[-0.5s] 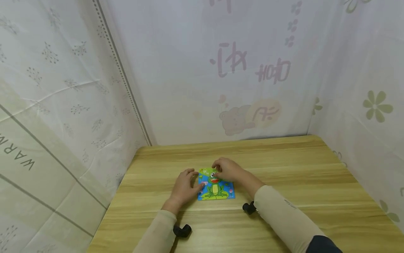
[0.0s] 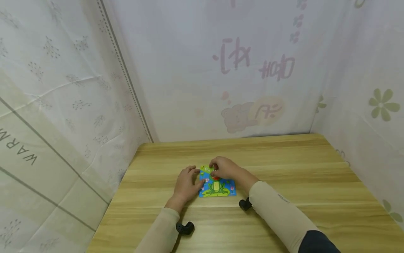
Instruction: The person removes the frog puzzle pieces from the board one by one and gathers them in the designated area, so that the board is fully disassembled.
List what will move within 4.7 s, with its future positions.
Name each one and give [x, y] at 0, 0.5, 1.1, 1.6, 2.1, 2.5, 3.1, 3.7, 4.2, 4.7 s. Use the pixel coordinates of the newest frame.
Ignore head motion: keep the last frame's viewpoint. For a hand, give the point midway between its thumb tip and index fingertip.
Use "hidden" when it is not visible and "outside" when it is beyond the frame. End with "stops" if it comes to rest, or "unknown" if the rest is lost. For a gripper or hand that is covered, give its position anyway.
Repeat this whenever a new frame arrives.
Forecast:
green and blue corner puzzle piece: [206, 171] [205, 170] [206, 170] [206, 171] [206, 171] [206, 171] [210, 169] [224, 164] [232, 164] [242, 165]
right hand: [206, 173] [205, 173] [205, 172] [205, 169] [205, 170] [205, 169] [209, 167] [223, 163] [232, 162] [241, 162]

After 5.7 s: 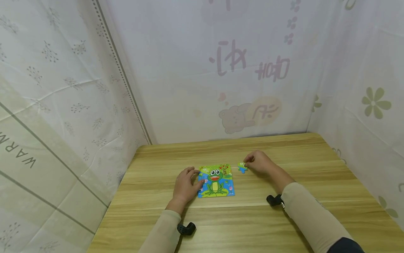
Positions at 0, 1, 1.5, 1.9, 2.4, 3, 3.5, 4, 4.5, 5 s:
right hand: [242, 165] [241, 165] [241, 166] [239, 164] [231, 164] [220, 167] [215, 172] [212, 173] stops

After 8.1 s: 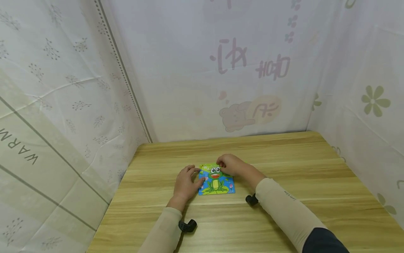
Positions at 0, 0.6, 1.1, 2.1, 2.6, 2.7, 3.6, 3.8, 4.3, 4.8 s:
frog eyes puzzle piece: [215, 169] [215, 169] [217, 169] [233, 163] [243, 162] [245, 162] [256, 164] stops
right hand: [214, 168] [215, 167] [216, 167] [232, 162] [244, 162] [246, 162] [258, 164] stops

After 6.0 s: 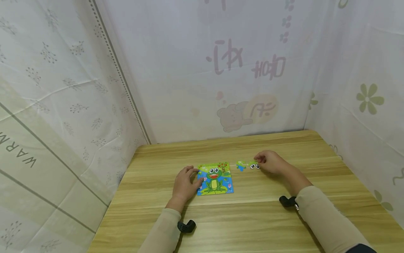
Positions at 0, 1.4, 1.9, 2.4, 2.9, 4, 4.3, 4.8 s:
right hand: [253, 163] [226, 164] [223, 166] [221, 169] stops

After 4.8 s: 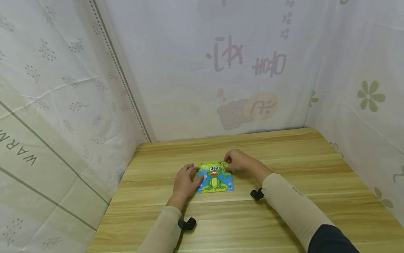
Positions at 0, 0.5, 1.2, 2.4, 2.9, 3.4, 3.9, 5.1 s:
green corner puzzle piece with reeds: [223, 165] [223, 165] [227, 166] [242, 161] [252, 161] [261, 161] [268, 162] [270, 163]
right hand: [221, 168] [221, 166] [225, 166] [240, 162] [249, 161] [260, 161] [267, 163] [268, 163]

